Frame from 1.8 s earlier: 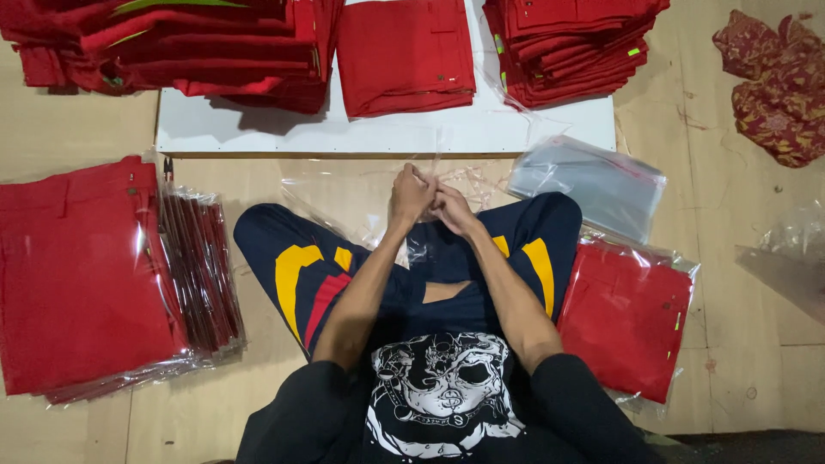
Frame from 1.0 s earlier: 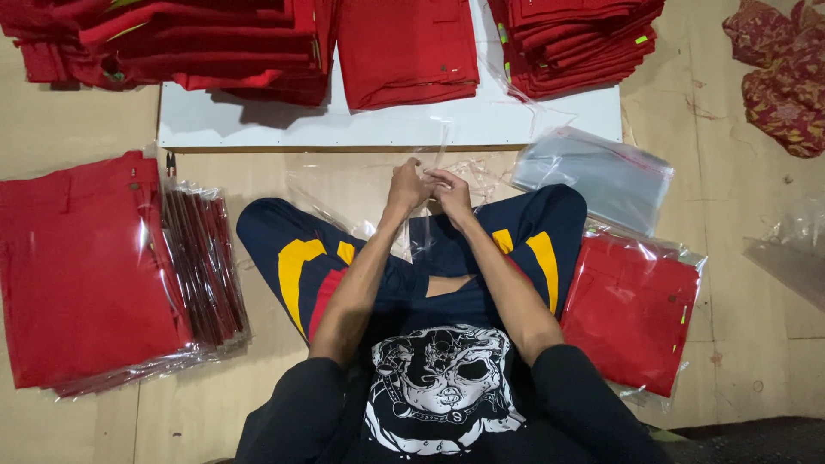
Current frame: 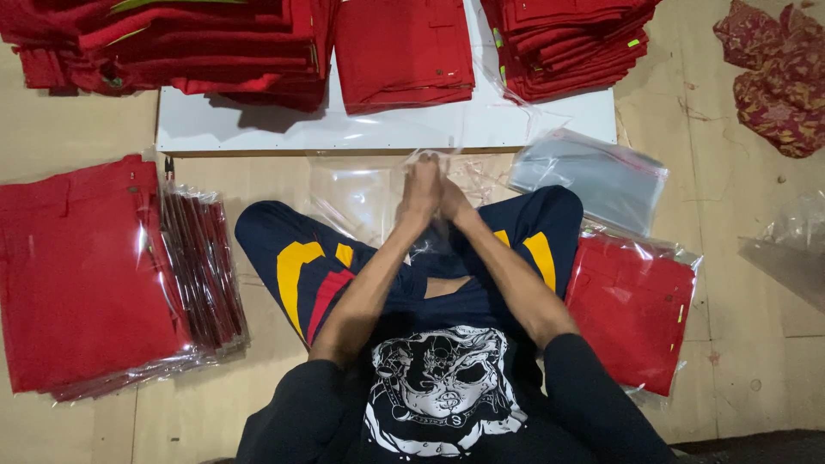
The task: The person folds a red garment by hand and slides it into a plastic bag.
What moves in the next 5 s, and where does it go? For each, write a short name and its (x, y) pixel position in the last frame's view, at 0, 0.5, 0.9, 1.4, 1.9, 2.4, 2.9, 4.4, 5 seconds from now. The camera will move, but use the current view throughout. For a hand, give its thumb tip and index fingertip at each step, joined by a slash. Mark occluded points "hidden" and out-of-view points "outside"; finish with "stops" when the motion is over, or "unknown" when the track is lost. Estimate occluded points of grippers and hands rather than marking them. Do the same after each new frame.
clear plastic bag: (384, 187) (417, 164) (434, 173) (450, 193) (452, 178) (452, 183) (454, 188) (395, 190) (378, 199)
left hand: (435, 174)/(436, 164) (476, 165)/(419, 155) (504, 231)/(500, 224) (406, 148)/(387, 134) (369, 139)/(361, 150) (372, 162)/(363, 160) (364, 160)/(367, 167) (314, 181)/(310, 190) (291, 197)/(281, 192)
right hand: (432, 188)/(430, 177) (411, 180)/(408, 146) (418, 171)/(417, 154) (410, 167)/(413, 123) (394, 181)/(405, 137) (381, 234)/(371, 192) (363, 241)/(373, 193) (439, 172)/(437, 164) (433, 169)/(428, 159)

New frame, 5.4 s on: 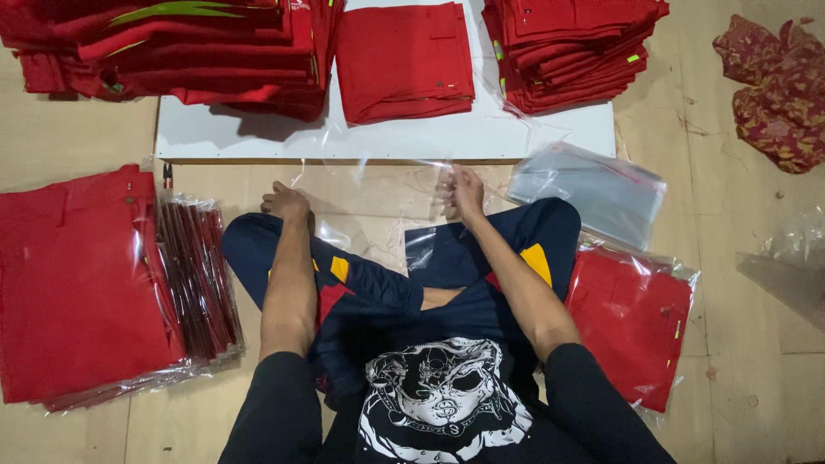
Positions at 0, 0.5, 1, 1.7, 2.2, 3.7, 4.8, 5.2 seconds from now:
folded red garment: (404, 62) (403, 62) (400, 57) (400, 52) (413, 67) (408, 123) stops
left hand: (298, 201)/(273, 191) (373, 156)/(376, 136) (370, 102)/(353, 94) (368, 67)/(351, 69) (380, 83)/(359, 83) (369, 149)/(340, 129) (371, 136)/(354, 132) (373, 134)/(359, 126)
right hand: (452, 164)/(449, 168) (445, 119)/(445, 98) (447, 99)/(456, 83) (447, 86)/(464, 63) (462, 95)/(484, 92) (464, 148)/(476, 136) (463, 137)/(483, 120) (455, 130)/(478, 110)

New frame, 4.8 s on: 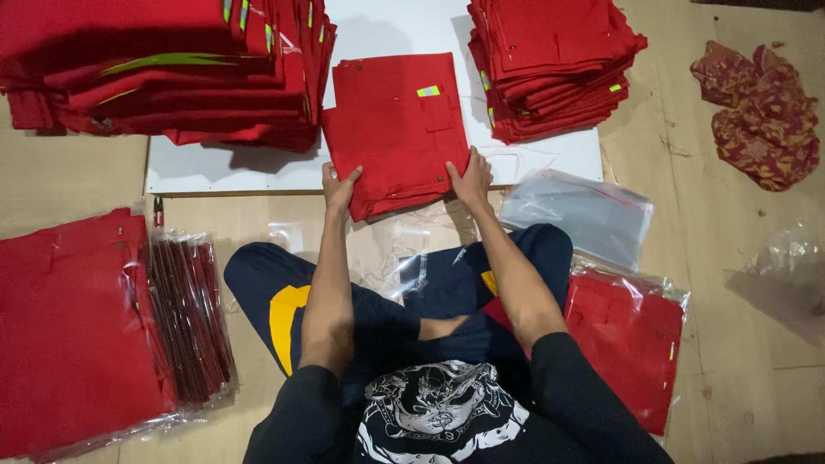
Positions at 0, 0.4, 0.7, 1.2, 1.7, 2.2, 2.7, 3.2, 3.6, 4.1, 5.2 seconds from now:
clear plastic bag: (367, 238) (367, 238) (367, 238) (367, 238) (367, 238) (360, 231) (355, 228) (358, 229) (364, 225) (361, 223) (364, 211)
folded red garment: (397, 150) (397, 149) (397, 150) (414, 171) (439, 173) (444, 174) (466, 179) (470, 181) (477, 180) (461, 189) (471, 196)
left hand: (362, 164)/(344, 160) (363, 163)/(348, 155) (369, 164)/(346, 141) (387, 176)/(360, 146) (435, 186)/(425, 155) (431, 223)/(416, 204) (423, 239)/(413, 219) (424, 234)/(413, 220) (417, 213)/(406, 206) (410, 193)/(413, 187) (415, 195)/(414, 185)
right hand: (452, 161)/(472, 145) (444, 155)/(466, 135) (435, 162)/(458, 129) (453, 176)/(473, 143) (431, 171)/(437, 164) (449, 182)/(456, 172) (474, 186)/(474, 182) (477, 194)/(477, 189) (487, 198)/(482, 186) (495, 210)/(481, 192) (503, 209)/(485, 204)

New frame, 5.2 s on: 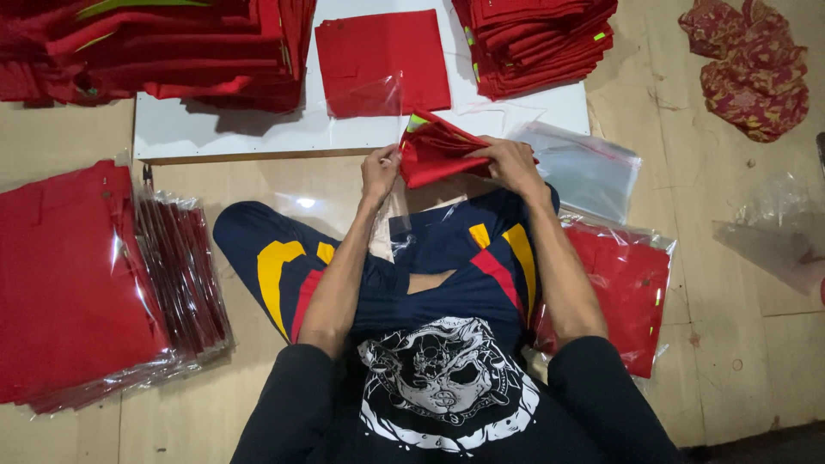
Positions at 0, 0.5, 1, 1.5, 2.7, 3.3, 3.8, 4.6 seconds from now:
clear plastic bag: (351, 174) (352, 177) (368, 173) (371, 174) (394, 160) (390, 177) stops
folded red garment: (454, 150) (463, 153) (462, 151) (451, 151) (426, 157) (429, 172) (427, 181) (423, 179)
left hand: (400, 156)/(399, 145) (403, 157)/(405, 140) (411, 147)/(414, 126) (430, 151)/(435, 122) (468, 175)/(478, 153) (394, 175)/(401, 157) (430, 191)/(422, 155) (439, 198)/(433, 161)
right hand: (486, 162)/(468, 157) (488, 170)/(469, 160) (477, 157)/(464, 161) (472, 159)/(458, 158) (450, 171)/(453, 166) (432, 207)/(426, 170) (467, 173)/(460, 166) (459, 160)/(474, 159)

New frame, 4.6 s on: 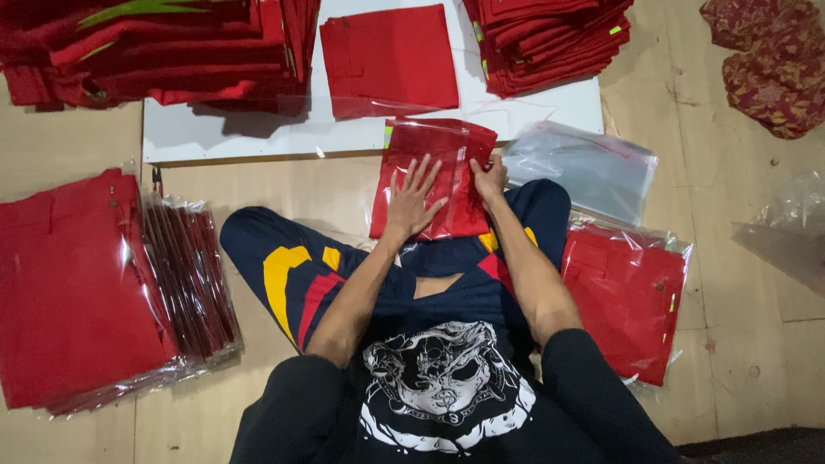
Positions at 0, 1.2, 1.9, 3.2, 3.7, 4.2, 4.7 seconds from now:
clear plastic bag: (393, 178) (388, 177) (397, 180) (422, 123) (412, 128) (408, 136) (414, 132)
folded red garment: (432, 179) (428, 178) (427, 181) (448, 94) (419, 128) (408, 146) (416, 155)
left hand: (448, 199)/(441, 162) (447, 210)/(445, 176) (401, 135)/(411, 122) (387, 113)/(384, 100) (373, 112)/(368, 79) (351, 114)/(357, 105) (359, 163)/(336, 111)
right hand: (468, 159)/(484, 157) (464, 165)/(474, 156) (457, 173)/(477, 145) (471, 156)/(491, 125) (477, 111)/(498, 88) (472, 131)/(492, 82) (460, 148)/(468, 137)

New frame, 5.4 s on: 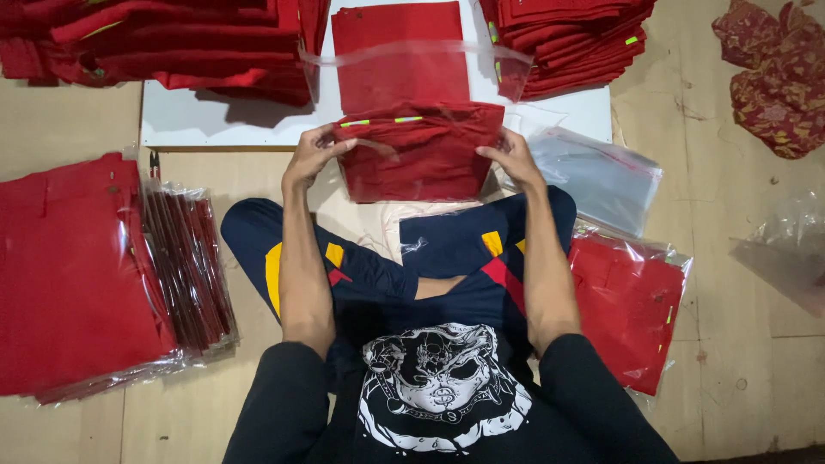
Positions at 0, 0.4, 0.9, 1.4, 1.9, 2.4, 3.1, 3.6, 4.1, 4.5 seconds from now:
clear plastic bag: (416, 131) (416, 86) (414, 138) (416, 138) (412, 125) (413, 121) stops
folded red garment: (418, 152) (416, 86) (414, 118) (416, 117) (412, 105) (413, 96) stops
left hand: (360, 147)/(353, 123) (343, 103)/(304, 125) (346, 173)/(346, 149) (361, 156)/(358, 152) (357, 164)/(341, 153) (360, 150)/(354, 148) (365, 194)/(363, 186) (362, 192)/(360, 180) (359, 197)/(351, 180) (352, 195)/(337, 175)
right hand: (470, 150)/(477, 129) (494, 97)/(499, 78) (492, 169)/(485, 156) (467, 168)/(485, 144) (474, 163)/(485, 154) (473, 153)/(478, 149) (377, 198)/(372, 192) (360, 202)/(358, 195) (359, 204)/(355, 201) (354, 203)/(354, 201)

